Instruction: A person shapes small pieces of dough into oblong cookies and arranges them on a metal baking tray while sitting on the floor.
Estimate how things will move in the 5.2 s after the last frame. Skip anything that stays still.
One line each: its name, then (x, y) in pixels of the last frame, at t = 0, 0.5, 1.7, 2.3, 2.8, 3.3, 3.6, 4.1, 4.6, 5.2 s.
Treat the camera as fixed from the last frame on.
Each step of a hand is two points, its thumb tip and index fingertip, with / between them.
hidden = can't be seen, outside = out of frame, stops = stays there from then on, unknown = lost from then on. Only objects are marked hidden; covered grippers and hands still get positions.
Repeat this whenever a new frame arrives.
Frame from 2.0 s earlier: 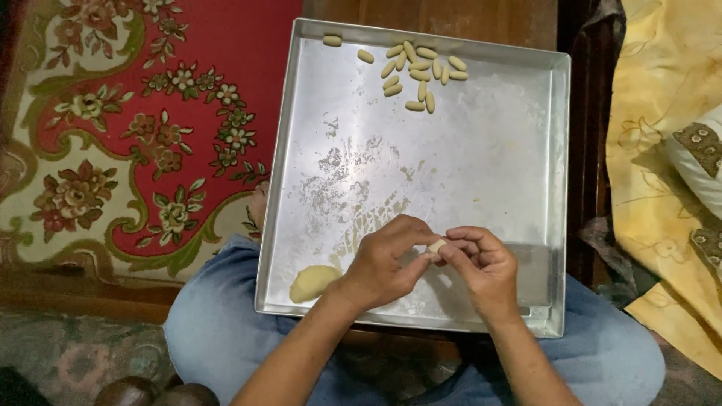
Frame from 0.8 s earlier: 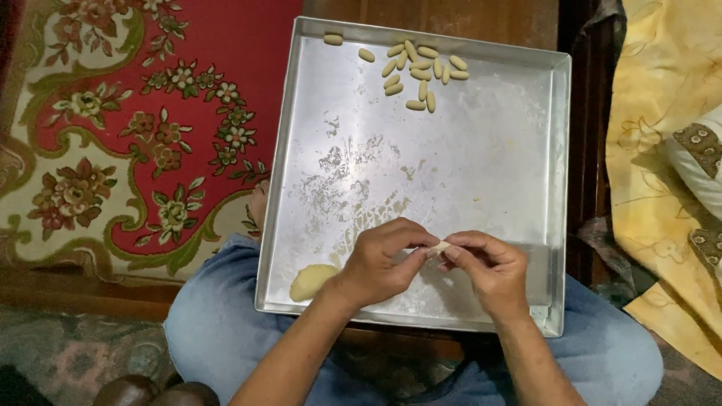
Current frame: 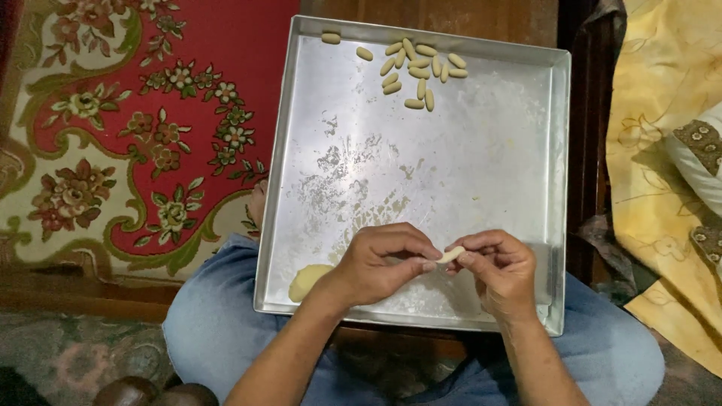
left hand: (431, 263)/(435, 259) (436, 264)/(443, 245) (430, 249)/(435, 244) (428, 249)/(430, 239) (425, 248)/(429, 240) (435, 270)/(440, 262) (434, 259)/(440, 251) (441, 258)/(446, 239) (435, 253)/(438, 243) (430, 245)/(436, 242)
right hand: (462, 254)/(468, 245) (449, 250)/(451, 243) (443, 257)/(447, 246) (450, 253)/(452, 245) (457, 255)/(460, 248) (458, 257)/(451, 251) (456, 253)/(455, 244) (449, 251)/(450, 238) (447, 248)/(442, 246) (450, 254)/(451, 244)

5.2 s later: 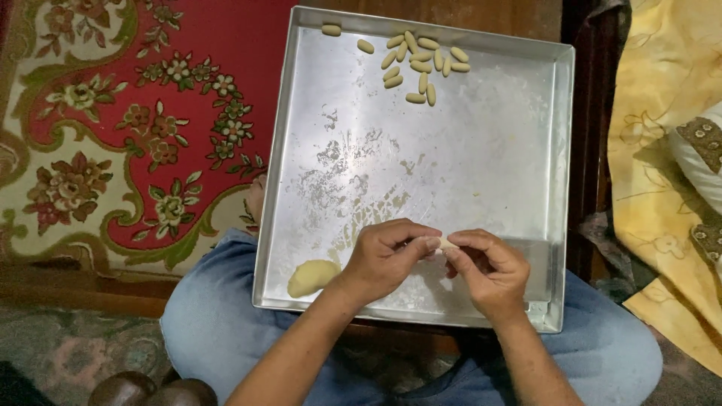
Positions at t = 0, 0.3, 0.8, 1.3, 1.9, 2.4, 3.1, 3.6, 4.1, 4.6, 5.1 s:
small piece of pale yellow dough: (446, 242) (442, 243) (444, 240) (444, 239) (459, 257) (435, 258) (444, 243) (448, 241) (453, 237) (439, 234) (442, 242)
left hand: (431, 242)/(438, 239) (428, 239)/(434, 239) (424, 234)/(429, 235) (418, 232)/(425, 231) (435, 267)/(440, 263) (435, 253)/(441, 240) (429, 244)/(431, 237) (429, 246)/(433, 240) (434, 256)/(436, 244) (436, 248)/(433, 230) (430, 246)/(436, 226)
right hand: (451, 251)/(452, 241) (451, 248)/(450, 242) (459, 248)/(458, 242) (463, 246)/(464, 241) (476, 246)/(476, 228) (448, 248)/(442, 254) (444, 250)/(451, 241) (453, 245)/(461, 238) (458, 239)/(471, 238) (442, 247)/(446, 243) (446, 247)/(450, 236)

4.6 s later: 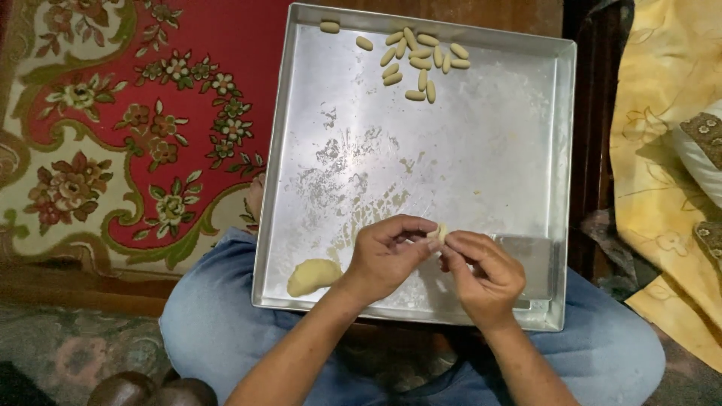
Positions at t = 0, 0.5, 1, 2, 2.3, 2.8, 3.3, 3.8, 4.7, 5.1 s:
small piece of pale yellow dough: (439, 233) (442, 241) (446, 242) (446, 243) (449, 251) (447, 251) (444, 251) (438, 243) (443, 249) (443, 247)
left hand: (436, 247)/(433, 229) (430, 246)/(436, 225) (430, 248)/(434, 237) (431, 247)/(432, 238) (436, 255)/(440, 248) (438, 255)/(439, 246) (436, 257)/(436, 246) (431, 245)/(431, 237) (433, 252)/(436, 248) (435, 252)/(436, 242)
right hand: (442, 246)/(446, 242) (446, 246)/(450, 235) (455, 247)/(459, 242) (452, 250)/(455, 237) (461, 247)/(459, 238) (459, 246)/(446, 241) (458, 242)/(444, 249) (455, 239)/(440, 237) (441, 254)/(447, 243) (453, 244)/(450, 242)

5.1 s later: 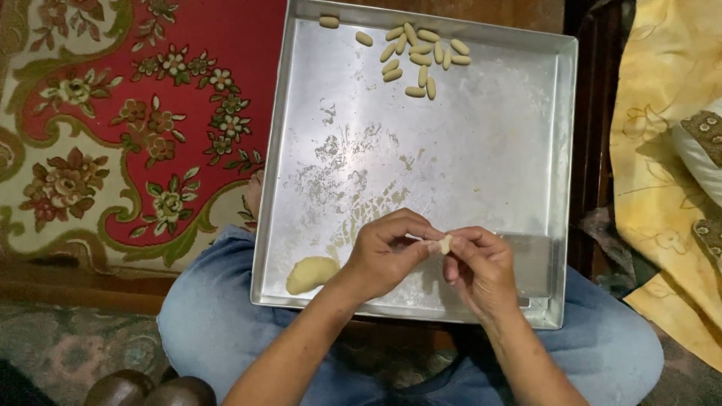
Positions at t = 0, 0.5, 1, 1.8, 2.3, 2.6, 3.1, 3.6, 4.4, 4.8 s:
small piece of pale yellow dough: (444, 244) (444, 240) (443, 241) (440, 241) (444, 245) (451, 238) (445, 241) (442, 245) (453, 256) (447, 246)
right hand: (454, 241)/(451, 238) (453, 243)/(453, 231) (451, 244)/(446, 233) (440, 243)/(445, 232) (444, 254)/(451, 240) (449, 241)/(454, 236) (449, 246)/(450, 235) (440, 241)/(442, 237) (461, 253)/(444, 239) (454, 243)/(445, 226)

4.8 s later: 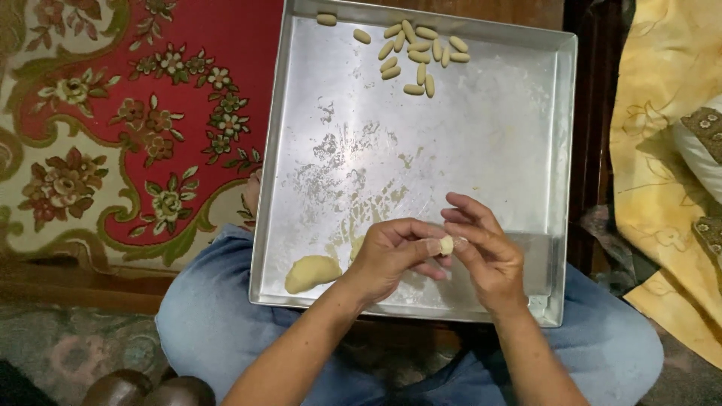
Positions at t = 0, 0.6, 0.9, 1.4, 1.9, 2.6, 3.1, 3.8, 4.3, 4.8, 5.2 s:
small piece of pale yellow dough: (446, 245) (452, 233) (449, 235) (441, 243) (442, 239) (439, 236) (445, 237) (440, 237) (433, 235) (441, 233) (445, 238)
left hand: (440, 244)/(445, 235) (447, 250)/(450, 226) (436, 242)/(447, 234) (443, 246)/(440, 244) (432, 227)/(440, 241) (439, 239)/(442, 250) (443, 239)/(451, 240) (445, 247)/(453, 234) (437, 245)/(437, 217) (434, 240)/(441, 223) (434, 244)/(440, 236)
right hand: (453, 241)/(444, 225) (450, 235)/(454, 232) (451, 240)/(451, 231) (444, 249)/(437, 231) (435, 246)/(444, 229) (430, 256)/(433, 223) (441, 245)/(447, 230) (441, 245)/(446, 229) (435, 243)/(440, 229) (447, 241)/(450, 230) (451, 242)/(452, 234)

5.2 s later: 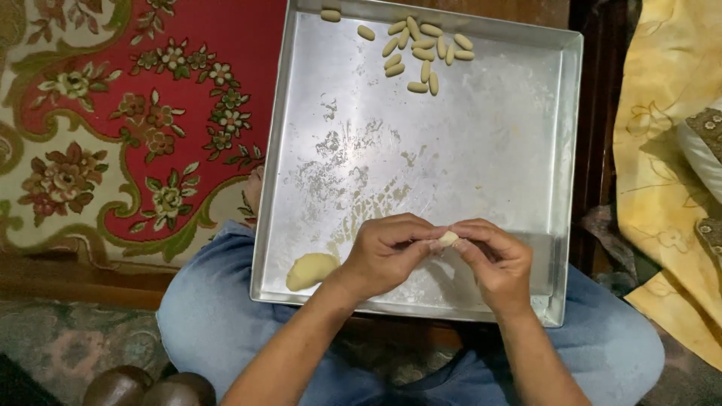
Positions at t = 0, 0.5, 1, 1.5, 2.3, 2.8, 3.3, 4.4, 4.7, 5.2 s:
left hand: (437, 244)/(443, 236) (427, 219)/(437, 212) (446, 225)/(490, 195) (381, 224)/(431, 200) (375, 227)/(429, 195) (382, 236)/(448, 206) (399, 244)/(454, 240) (399, 250)/(469, 215) (403, 249)/(477, 226) (396, 240)/(446, 236)
right hand: (454, 243)/(455, 234) (443, 245)/(449, 233) (469, 240)/(485, 178) (373, 305)/(392, 227) (391, 256)/(397, 245) (425, 342)/(443, 246) (420, 330)/(436, 242) (420, 328)/(437, 234) (427, 323)/(445, 230) (400, 349)/(400, 233)

